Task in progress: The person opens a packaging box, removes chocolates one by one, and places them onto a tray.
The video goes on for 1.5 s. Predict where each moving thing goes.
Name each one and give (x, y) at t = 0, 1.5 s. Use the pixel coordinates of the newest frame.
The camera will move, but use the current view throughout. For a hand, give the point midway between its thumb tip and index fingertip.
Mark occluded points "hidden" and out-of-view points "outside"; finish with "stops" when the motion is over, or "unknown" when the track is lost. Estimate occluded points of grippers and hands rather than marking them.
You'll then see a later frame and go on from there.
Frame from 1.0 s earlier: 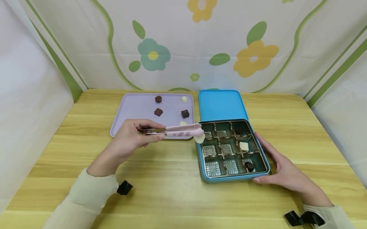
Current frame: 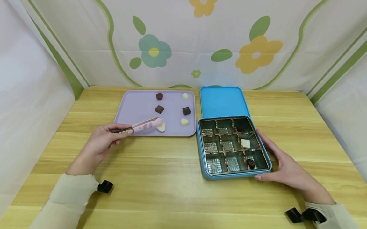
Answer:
pink tongs: (139, 127) (207, 111)
left hand: (131, 129) (202, 114)

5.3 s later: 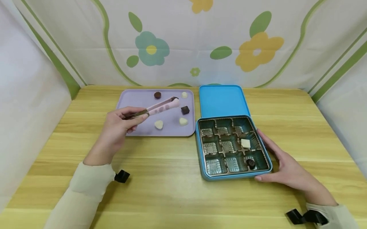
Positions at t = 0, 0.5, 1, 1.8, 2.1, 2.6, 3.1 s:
pink tongs: (154, 109) (131, 103) (127, 102) (123, 101) (122, 100) (122, 97) (157, 100)
dark heart chocolate: (175, 99) (147, 97) (141, 95) (137, 96) stops
left hand: (146, 113) (124, 107) (119, 106) (117, 106) (115, 104) (116, 100) (149, 105)

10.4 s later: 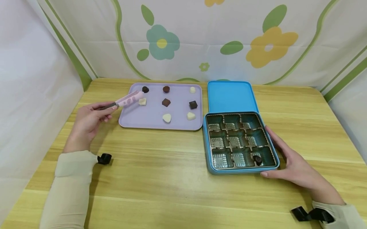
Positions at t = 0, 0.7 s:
pink tongs: (122, 102) (205, 123)
left hand: (113, 105) (195, 124)

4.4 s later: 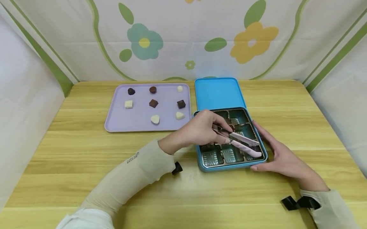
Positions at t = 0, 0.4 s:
pink tongs: (237, 140) (233, 133)
dark round chocolate: (256, 149) (257, 140)
left hand: (232, 139) (225, 131)

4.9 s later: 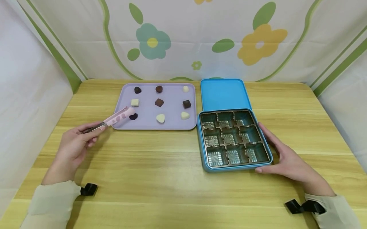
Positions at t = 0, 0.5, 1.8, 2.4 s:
pink tongs: (110, 121) (111, 120) (143, 122) (149, 135)
left hand: (101, 126) (102, 124) (134, 126) (141, 139)

